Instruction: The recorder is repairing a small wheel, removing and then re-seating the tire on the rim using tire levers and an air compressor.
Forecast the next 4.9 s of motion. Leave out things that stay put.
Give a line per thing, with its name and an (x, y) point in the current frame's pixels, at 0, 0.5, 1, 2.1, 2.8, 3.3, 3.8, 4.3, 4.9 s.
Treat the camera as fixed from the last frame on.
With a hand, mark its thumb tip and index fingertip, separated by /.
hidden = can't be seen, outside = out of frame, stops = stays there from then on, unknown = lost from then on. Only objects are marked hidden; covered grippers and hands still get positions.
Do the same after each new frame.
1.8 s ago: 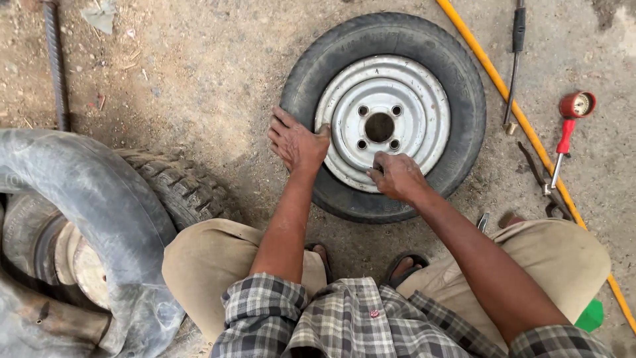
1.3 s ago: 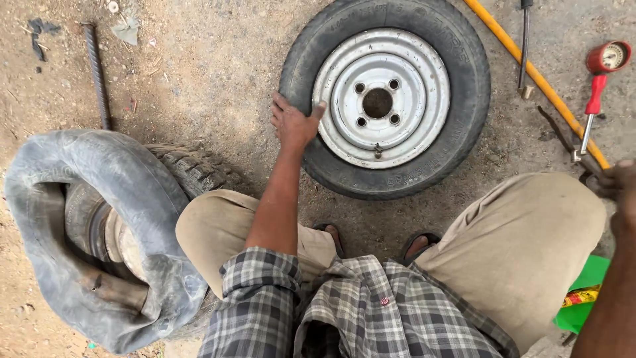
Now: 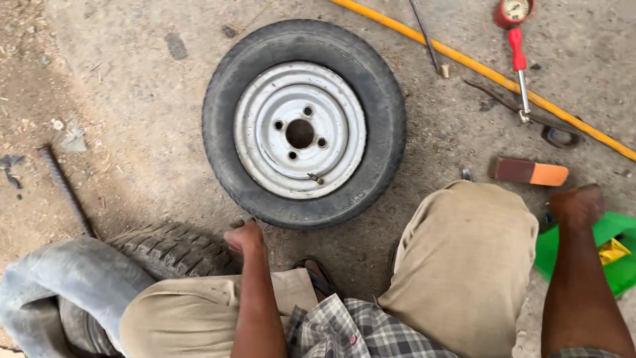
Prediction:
small yellow-handled valve core tool: (563, 169) (605, 151) (310, 195) (312, 197) (305, 209) (304, 206) (302, 208) (300, 204) (297, 200)
left hand: (246, 224)/(242, 222) (246, 187)/(249, 182) (201, 177)/(197, 168) (199, 210)/(199, 201) (209, 212)/(211, 204) (209, 212)/(208, 201) (216, 210)/(215, 201) (215, 209)/(215, 200) (223, 207)/(224, 198)
right hand: (558, 191)/(571, 194) (600, 133)/(596, 138) (298, 216)/(306, 190) (305, 209)/(323, 198) (312, 214)/(303, 208) (301, 220)/(305, 206) (297, 217)/(312, 211) (296, 217)/(306, 206) (296, 209)/(300, 208)

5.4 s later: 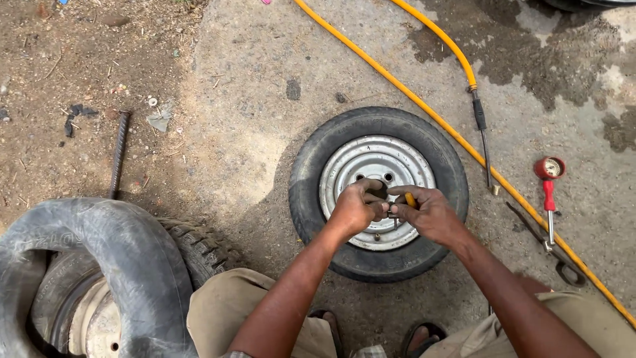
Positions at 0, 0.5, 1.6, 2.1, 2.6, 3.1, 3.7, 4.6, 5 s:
small yellow-handled valve core tool: (408, 200) hidden (399, 228) (390, 230) (385, 212) (379, 220) (376, 220) hidden hidden
left hand: (385, 206)/(382, 187) (389, 217)/(389, 206) (352, 193)/(348, 176) (347, 202)/(350, 184) (384, 243)/(371, 237) (375, 239)/(370, 239) (373, 238)/(369, 239) (371, 238)/(369, 238) (364, 248)/(362, 249)
right hand: (392, 209)/(388, 194) (481, 243)/(482, 242) (386, 235)/(384, 233) (381, 236)/(377, 231) (381, 220)/(378, 206) (377, 225)/(375, 215) (373, 227)/(372, 218) (371, 238)/(366, 223) (365, 243)/(357, 229)

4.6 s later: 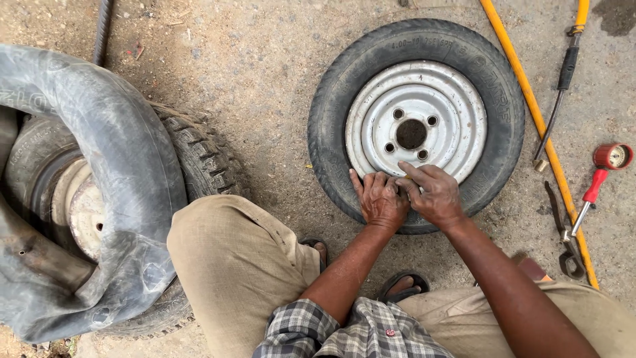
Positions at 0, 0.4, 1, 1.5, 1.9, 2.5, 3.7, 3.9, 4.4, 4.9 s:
left hand: (400, 183)/(397, 182) (388, 190)/(384, 190) (386, 195)/(383, 197) (383, 193)/(376, 193) (376, 193)/(371, 195) (373, 195)/(369, 193) (395, 186)/(391, 185) (398, 184)/(394, 181) (398, 185)/(393, 185) (403, 181)/(397, 180)
right hand: (400, 183)/(400, 164) (390, 185)/(387, 168) (386, 191)/(381, 167) (383, 190)/(383, 170) (376, 189)/(377, 172) (374, 193)/(375, 174) (401, 184)/(402, 178) (407, 180)/(403, 158) (400, 178)/(410, 175) (407, 179)/(407, 173)

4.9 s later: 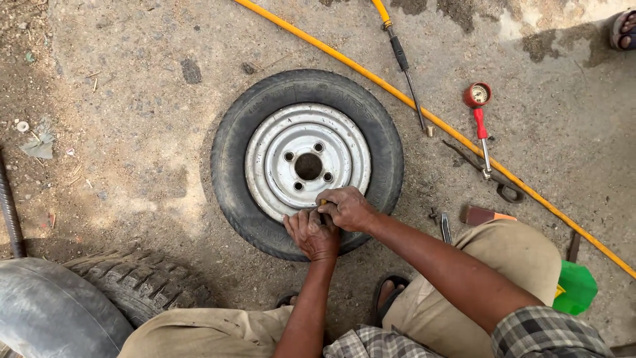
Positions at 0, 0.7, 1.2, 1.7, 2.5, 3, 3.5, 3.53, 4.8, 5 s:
small yellow-handled valve core tool: (323, 203) (322, 202) (324, 202) (325, 205) (321, 206) (381, 215) (434, 223) stops
air inflator wand with black grip on yellow hose: (399, 54) (399, 54) (399, 54) (399, 54) (399, 54) (399, 54) (433, 94) (425, 92) (482, 163) (465, 205)
left hand: (323, 211)/(319, 212) (325, 212)/(321, 212) (324, 212)/(320, 214) (324, 210)/(321, 210) (320, 215)/(317, 218) (327, 220)/(323, 219) (318, 241)/(311, 220) (318, 242)/(310, 222) (317, 251)/(299, 233) (315, 250)/(299, 233)
right hand: (321, 208)/(319, 203) (318, 208)/(325, 200) (315, 208)/(327, 203) (325, 211)/(317, 205) (314, 211)/(324, 205) (439, 203)/(438, 201) (423, 156)/(431, 147) (420, 152)/(431, 144) (410, 176)/(398, 135) (432, 151)/(397, 100)

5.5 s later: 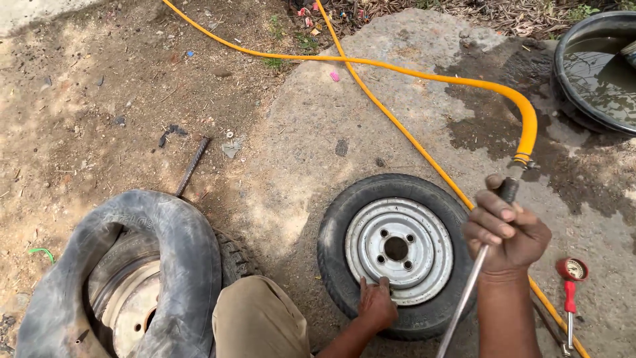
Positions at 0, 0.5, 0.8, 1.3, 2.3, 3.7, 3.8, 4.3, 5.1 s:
air inflator wand with black grip on yellow hose: (502, 204) (545, 208) (608, 261) (521, 238) (503, 250) (489, 238) (489, 237) (476, 238) (482, 244)
left hand: (390, 302)/(382, 280) (405, 289)/(402, 270) (409, 291)/(406, 268) (428, 297)/(422, 274) (443, 295)/(429, 280) (433, 287)/(424, 277) stops
right hand: (512, 205)/(490, 185) (540, 191)/(541, 185) outside (537, 224)/(551, 222) (508, 239)/(506, 240) (504, 227)/(502, 238) (507, 223)/(505, 238) (501, 224)/(489, 240) (509, 227)/(500, 246)

